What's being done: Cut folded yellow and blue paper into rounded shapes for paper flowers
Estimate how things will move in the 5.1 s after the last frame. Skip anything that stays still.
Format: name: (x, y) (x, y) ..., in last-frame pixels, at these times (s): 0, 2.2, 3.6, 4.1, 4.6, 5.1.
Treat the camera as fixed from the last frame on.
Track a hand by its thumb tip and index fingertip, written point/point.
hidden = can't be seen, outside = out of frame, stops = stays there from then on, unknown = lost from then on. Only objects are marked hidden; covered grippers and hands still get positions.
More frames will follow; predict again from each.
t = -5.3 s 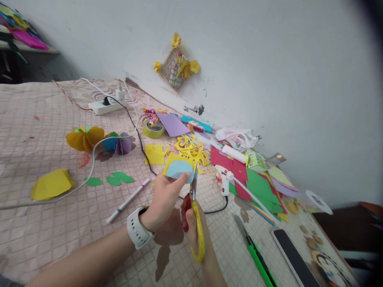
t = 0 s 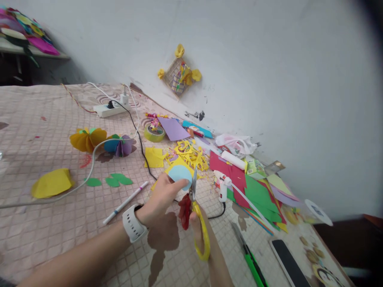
scissors with yellow and red handles: (193, 203) (197, 208) hidden (196, 206) (224, 205) (223, 205)
rounded blue paper stacked on folded yellow paper: (180, 175) (183, 179) (183, 179) (182, 179) (188, 185) (196, 206)
folded yellow paper sheet: (166, 173) (170, 191) (169, 191) (169, 192) (168, 179) (169, 197)
left hand: (189, 181)/(186, 183) (190, 188)/(189, 188) (190, 187)/(187, 188) (190, 186)/(187, 187) (193, 194)/(189, 196) (197, 218)/(193, 222)
right hand: (180, 209)/(177, 203) (185, 215)/(182, 210) unknown

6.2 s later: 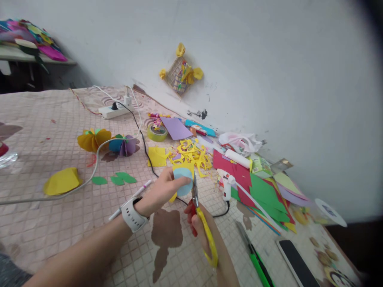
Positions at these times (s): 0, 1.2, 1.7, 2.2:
right hand: (185, 213)/(183, 208) (192, 214)/(188, 218) (192, 213)/(190, 219) (191, 211)/(192, 219)

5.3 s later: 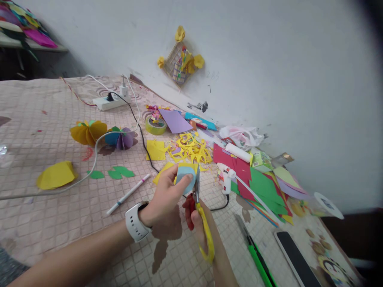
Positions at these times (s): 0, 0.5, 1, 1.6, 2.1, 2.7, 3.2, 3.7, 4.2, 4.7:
right hand: (193, 210)/(183, 211) (194, 210)/(184, 213) (186, 208)/(184, 211) (195, 212)/(186, 212) (195, 212)/(186, 212) (189, 209)/(186, 214) (191, 209)/(190, 216) (191, 210)/(191, 217) (186, 206)/(188, 214) (186, 208)/(193, 218)

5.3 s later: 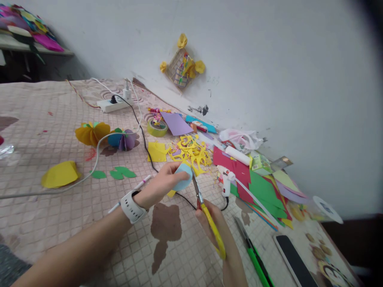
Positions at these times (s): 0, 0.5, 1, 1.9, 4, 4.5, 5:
scissors with yellow and red handles: (203, 206) (203, 206) (203, 207) (202, 209) hidden (204, 208) (220, 198)
rounded blue paper stacked on folded yellow paper: (183, 176) (182, 176) (182, 177) (179, 187) (177, 187) (178, 186) (189, 208)
left hand: (192, 176)/(187, 180) (191, 176)/(186, 179) (190, 176)/(187, 180) (188, 190)/(184, 193) (187, 190)/(182, 192) (186, 189)/(182, 192) (195, 213)/(188, 214)

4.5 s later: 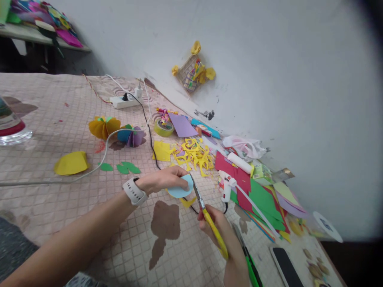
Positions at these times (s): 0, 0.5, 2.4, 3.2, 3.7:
scissors with yellow and red handles: (204, 210) (221, 202) (200, 208) (201, 208) hidden
rounded blue paper stacked on folded yellow paper: (181, 186) (191, 208) (185, 179) stops
left hand: (190, 190)/(186, 192) (196, 214)/(189, 214) (193, 179)/(188, 182) stops
right hand: (195, 222)/(201, 221) (200, 206)/(208, 206) (188, 212)/(188, 204) (191, 209)/(191, 199) unknown

